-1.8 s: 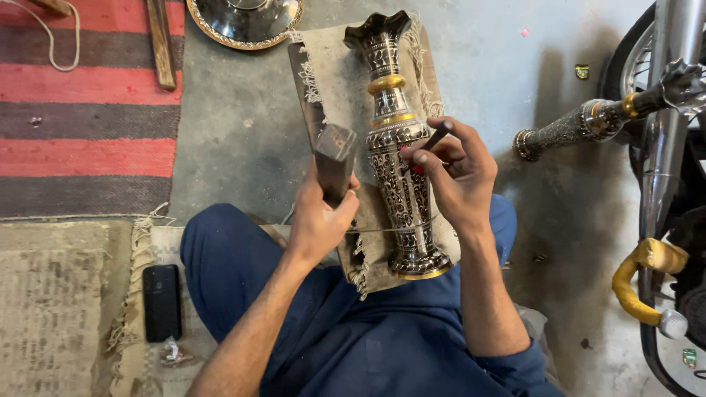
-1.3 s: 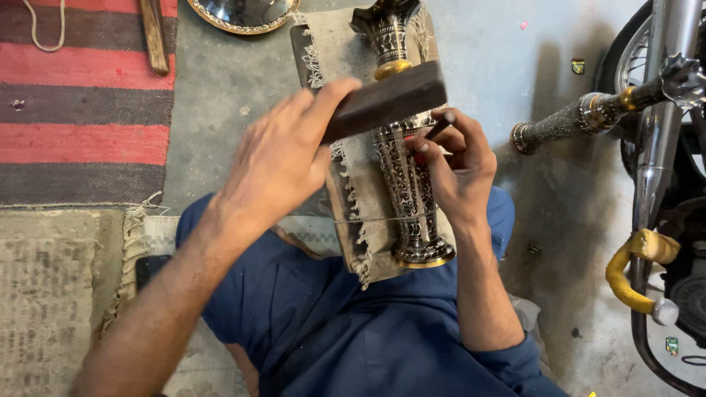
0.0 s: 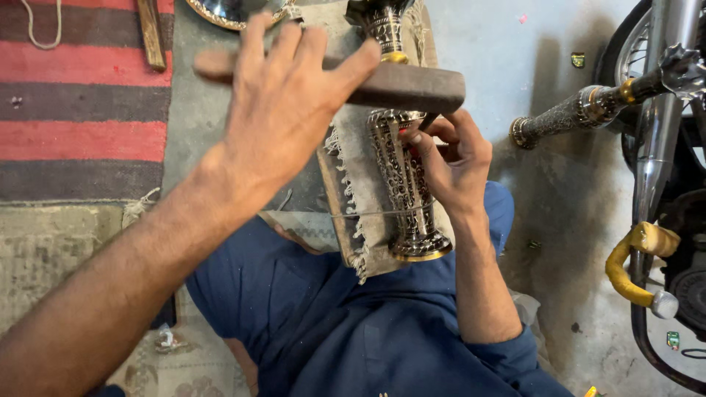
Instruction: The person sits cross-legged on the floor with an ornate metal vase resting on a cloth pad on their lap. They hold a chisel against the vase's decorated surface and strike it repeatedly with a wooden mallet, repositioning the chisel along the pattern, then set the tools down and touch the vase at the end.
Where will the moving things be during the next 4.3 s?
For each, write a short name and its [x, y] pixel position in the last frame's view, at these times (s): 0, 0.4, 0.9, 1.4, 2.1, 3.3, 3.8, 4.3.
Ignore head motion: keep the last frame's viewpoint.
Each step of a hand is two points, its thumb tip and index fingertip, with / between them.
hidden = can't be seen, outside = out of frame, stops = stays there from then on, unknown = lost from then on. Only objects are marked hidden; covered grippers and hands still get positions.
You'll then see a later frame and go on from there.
dark wooden mallet: [336, 79] [359, 73] [337, 79] [341, 64] [372, 27] [290, 184] [278, 139] [318, 143]
thin metal chisel: [426, 122] [426, 122] [423, 125] [422, 125] [423, 122] [383, 111] [380, 114] [379, 123]
left hand: [324, 76]/[373, 42] [331, 84]/[369, 24] [312, 79]/[362, 34] [321, 73]/[366, 27] [337, 68]/outside [302, 212]/[281, 181] [298, 173]/[266, 118] [299, 173]/[292, 110]
right hand: [415, 132]/[425, 107] [414, 134]/[427, 103] [411, 137]/[421, 107] [411, 137]/[418, 107] [410, 135]/[426, 105] [387, 127]/[371, 95] [387, 135]/[370, 100] [387, 141]/[367, 103]

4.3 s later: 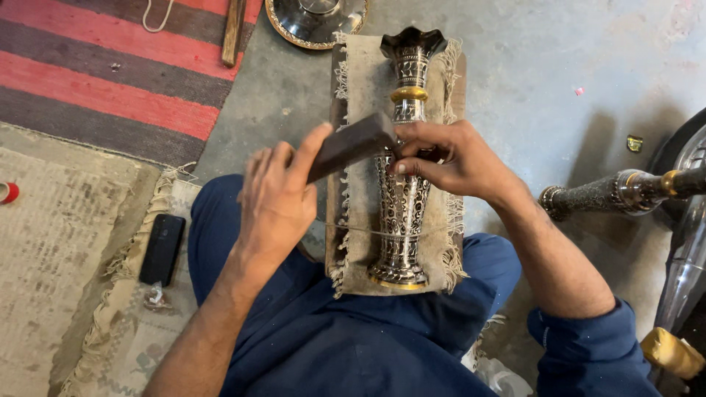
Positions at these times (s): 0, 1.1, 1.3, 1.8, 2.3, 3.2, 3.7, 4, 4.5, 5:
dark wooden mallet: [331, 154] [333, 154] [332, 152] [325, 151] [304, 142] [299, 224] [300, 226] [284, 227] [284, 227] [298, 230]
thin metal chisel: [397, 152] [396, 163] [396, 164] [395, 163] [398, 154] [436, 168] [460, 158] [473, 153] [500, 212] [439, 161]
left hand: [309, 178]/[313, 118] [306, 172]/[315, 123] [300, 165]/[318, 119] [305, 166]/[312, 116] [314, 173]/[301, 122] [292, 241]/[298, 209] [295, 242]/[305, 207] [418, 279]/[422, 266] [424, 300]/[430, 295] [300, 248]/[302, 218]
right hand: [400, 170]/[390, 131] [402, 179]/[384, 149] [402, 179]/[387, 151] [403, 179]/[382, 141] [402, 170]/[392, 136] [419, 195]/[437, 171] [428, 151]/[439, 134] [468, 156]/[472, 148] [492, 213]/[500, 199] [426, 175]/[437, 151]

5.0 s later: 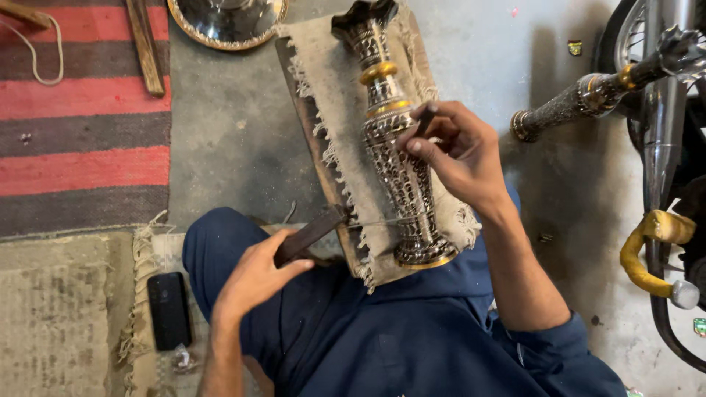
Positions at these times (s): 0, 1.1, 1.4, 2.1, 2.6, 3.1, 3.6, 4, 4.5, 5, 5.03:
dark wooden mallet: [302, 239] [313, 106] [346, 91] [337, 86] [363, 60] [332, 86] [325, 93] [331, 147] [327, 107] [289, 130] [290, 133]
thin metal chisel: [421, 126] [418, 124] [422, 119] [419, 121] [420, 119] [419, 123] [422, 122] [426, 107] [408, 111] [413, 103] [414, 103]
left hand: [310, 255]/[300, 226] [298, 110]/[342, 42] [302, 135]/[326, 64] [316, 100]/[353, 40] [322, 103]/[354, 37] [320, 95]/[349, 30] [298, 97]/[340, 46] [358, 181]/[352, 141] [317, 148]/[315, 94] [273, 138]/[300, 92] [275, 143]/[299, 97]
right hand: [412, 144]/[416, 116] [411, 137]/[420, 108] [412, 135]/[422, 104] [410, 134]/[417, 104] [410, 135]/[416, 102] [413, 135]/[419, 105] [416, 134]/[421, 103] [421, 126]/[420, 86] [406, 128]/[404, 95] [405, 120]/[403, 86] [405, 120]/[403, 86]

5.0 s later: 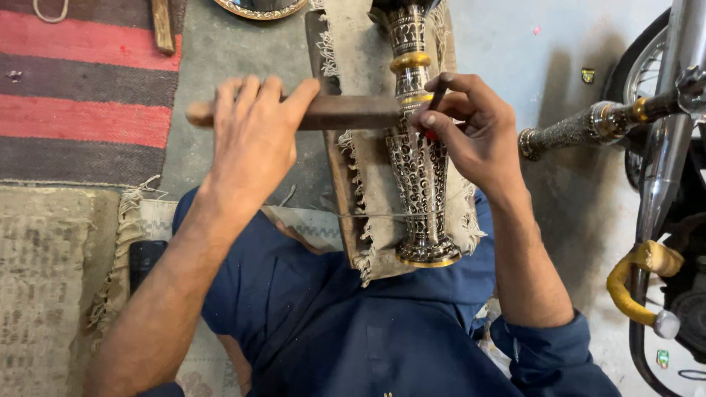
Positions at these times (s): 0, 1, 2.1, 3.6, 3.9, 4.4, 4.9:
dark wooden mallet: [307, 112] [339, 92] [340, 80] [317, 131] [316, 112] [303, 124] [317, 109]
thin metal chisel: [435, 103] [423, 110] [423, 108] [408, 100] [406, 101] [409, 95] [411, 93]
left hand: [287, 122]/[319, 78] [317, 119]/[342, 51] [315, 97]/[338, 38] [333, 175]/[322, 141] [317, 157]/[301, 102] [287, 141]/[308, 88] [294, 131]/[311, 69]
right hand: [422, 118]/[427, 84] [422, 127]/[426, 86] [421, 126]/[422, 84] [406, 123]/[406, 82] [407, 121]/[404, 82] [406, 115]/[408, 79] [411, 114]/[412, 76]

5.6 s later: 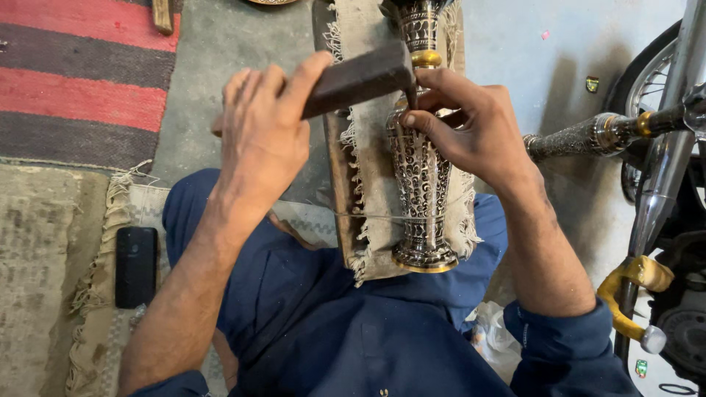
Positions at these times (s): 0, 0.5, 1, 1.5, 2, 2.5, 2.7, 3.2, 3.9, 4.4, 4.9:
dark wooden mallet: [329, 90] [323, 75] [307, 69] [331, 91] [286, 137] [305, 107] [338, 84] [351, 56] [382, 31] [348, 56] [354, 37]
thin metal chisel: [411, 99] [408, 98] [405, 99] [401, 101] [458, 100] [444, 103] [442, 102] [439, 101] [436, 103] stops
left hand: [304, 116]/[319, 48] [302, 109]/[313, 41] [303, 114]/[298, 41] [302, 103]/[313, 48] [328, 177]/[315, 124] [327, 156]/[316, 104] [312, 126]/[318, 65] [327, 70]/[390, 10] [331, 70]/[385, 3] [326, 64]/[382, 0] [316, 49]/outside
right hand: [410, 116]/[414, 73] [408, 114]/[410, 72] [405, 118]/[407, 78] [407, 118]/[406, 82] [445, 116]/[459, 77] [428, 118]/[447, 86] [427, 118]/[444, 86] [424, 117]/[443, 84] [421, 119]/[437, 84] [423, 120]/[434, 86] [421, 119]/[431, 84]

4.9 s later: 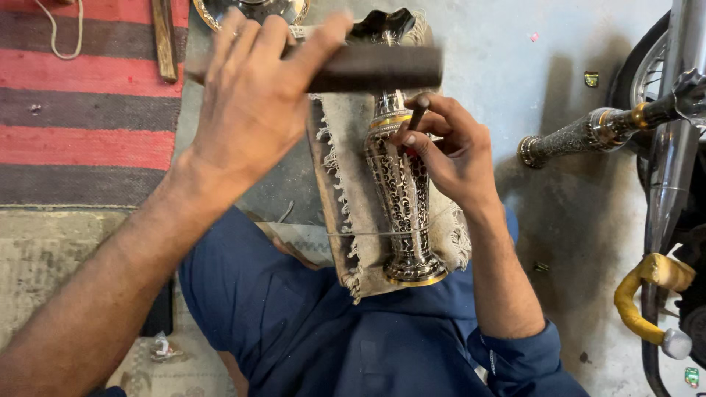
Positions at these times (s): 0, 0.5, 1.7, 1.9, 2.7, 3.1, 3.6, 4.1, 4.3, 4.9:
dark wooden mallet: [325, 68] [321, 68] [307, 130] [301, 93] [316, 103] [314, 109] [302, 86] [318, 107] [310, 83] [289, 132]
thin metal chisel: [416, 117] [413, 118] [399, 123] [399, 123] [398, 125] [398, 127] [398, 128] [400, 127] [404, 118] [440, 86]
left hand: [294, 83]/[338, 27] [297, 80]/[347, 27] [296, 176]/[290, 123] [300, 147]/[290, 84] [286, 130]/[306, 69] [286, 127]/[308, 72] [292, 127]/[307, 68] [290, 118]/[311, 58] [293, 127]/[298, 55] [275, 164]/[278, 118]
right hand: [407, 134]/[412, 101] [405, 134]/[414, 99] [397, 142]/[398, 106] [398, 143]/[398, 106] [397, 144]/[396, 110] [397, 146]/[391, 106] [399, 146]/[393, 110] [402, 142]/[395, 106] [401, 140]/[399, 102] [426, 101]/[422, 70]

